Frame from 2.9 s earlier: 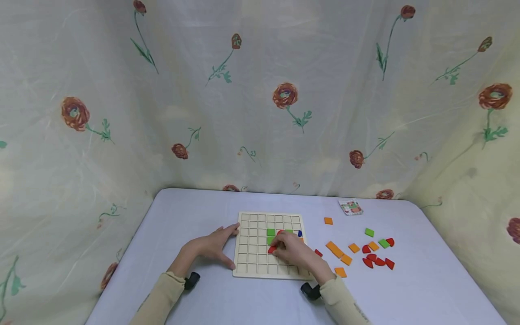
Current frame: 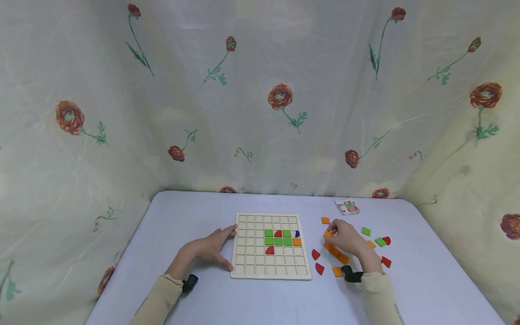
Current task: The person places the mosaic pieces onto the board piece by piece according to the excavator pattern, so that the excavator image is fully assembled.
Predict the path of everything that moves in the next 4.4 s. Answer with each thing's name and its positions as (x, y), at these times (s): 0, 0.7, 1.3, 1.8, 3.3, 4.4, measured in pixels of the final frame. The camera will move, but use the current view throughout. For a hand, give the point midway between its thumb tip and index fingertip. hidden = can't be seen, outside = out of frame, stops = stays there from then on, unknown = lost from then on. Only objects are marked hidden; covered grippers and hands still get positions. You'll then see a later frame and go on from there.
orange square tile: (328, 234) (279, 250) stops
orange square tile: (328, 246) (328, 246) (328, 246) (328, 246) (329, 244) (289, 251)
right hand: (327, 231) (284, 245) (282, 245) (282, 245) (329, 240) (291, 247)

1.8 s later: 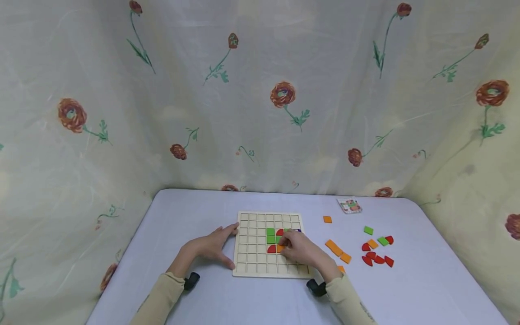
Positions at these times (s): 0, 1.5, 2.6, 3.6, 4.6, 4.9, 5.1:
orange square tile: (331, 244) (331, 243) (291, 250) stops
right hand: (284, 243) (331, 239) (293, 246) (306, 234) (321, 238) (319, 243) (318, 242)

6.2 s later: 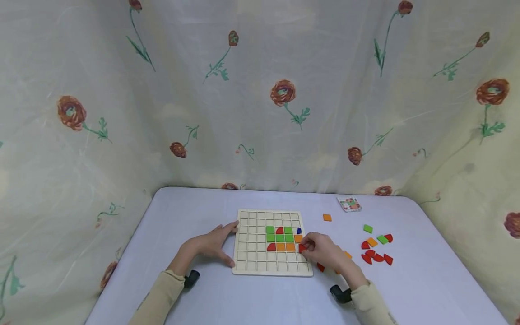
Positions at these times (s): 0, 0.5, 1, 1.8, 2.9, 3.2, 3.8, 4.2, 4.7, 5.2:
red quarter-circle tile: (321, 267) (321, 267) (321, 267) (321, 262) (306, 258) (304, 258) stops
right hand: (304, 244) (301, 243) (303, 242) (323, 258) (306, 253) (303, 253) (302, 250) (303, 249) (334, 249) (339, 246)

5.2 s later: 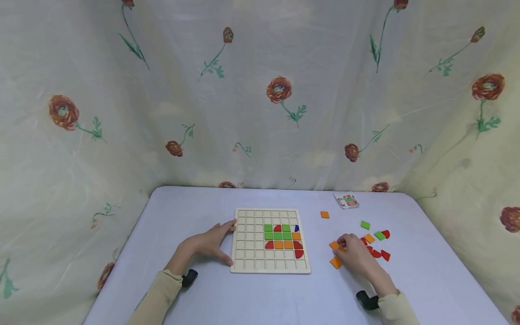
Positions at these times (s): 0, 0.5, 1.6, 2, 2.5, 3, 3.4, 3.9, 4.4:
orange square tile: (335, 246) (322, 246) (290, 254) stops
orange square tile: (343, 253) (343, 253) (343, 253) (343, 253) (343, 253) (343, 253) (342, 252) (340, 247) (324, 245)
right hand: (336, 243) (322, 243) (294, 249) (296, 246) (302, 248) (334, 249) (341, 249) (339, 244) (323, 241)

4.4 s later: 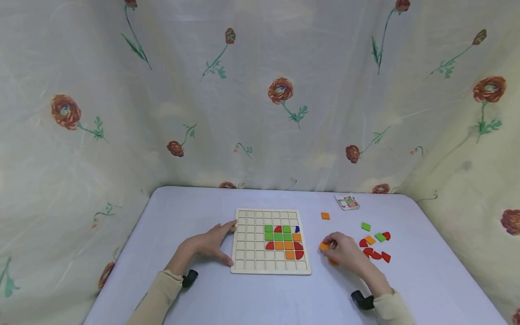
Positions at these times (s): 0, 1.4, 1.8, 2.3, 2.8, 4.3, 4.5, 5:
orange square tile: (324, 246) (280, 255) stops
red quarter-circle tile: (386, 257) (386, 257) (386, 257) (387, 256) (377, 250) (270, 253) stops
right hand: (324, 242) (290, 246) (344, 241) (383, 251) (372, 246) (274, 248) stops

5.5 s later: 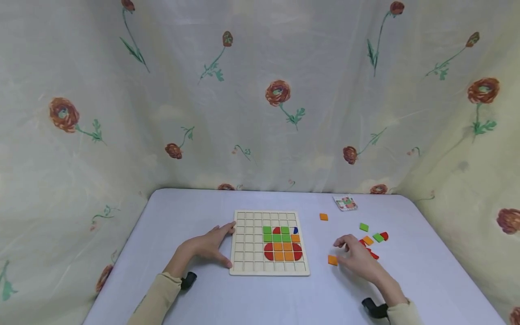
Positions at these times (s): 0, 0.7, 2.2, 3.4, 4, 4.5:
red quarter-circle tile: (375, 256) (373, 257) (369, 263) (278, 223) (267, 222) (267, 223)
right hand: (335, 246) (370, 252) (368, 257) (282, 220) (271, 218) (272, 218)

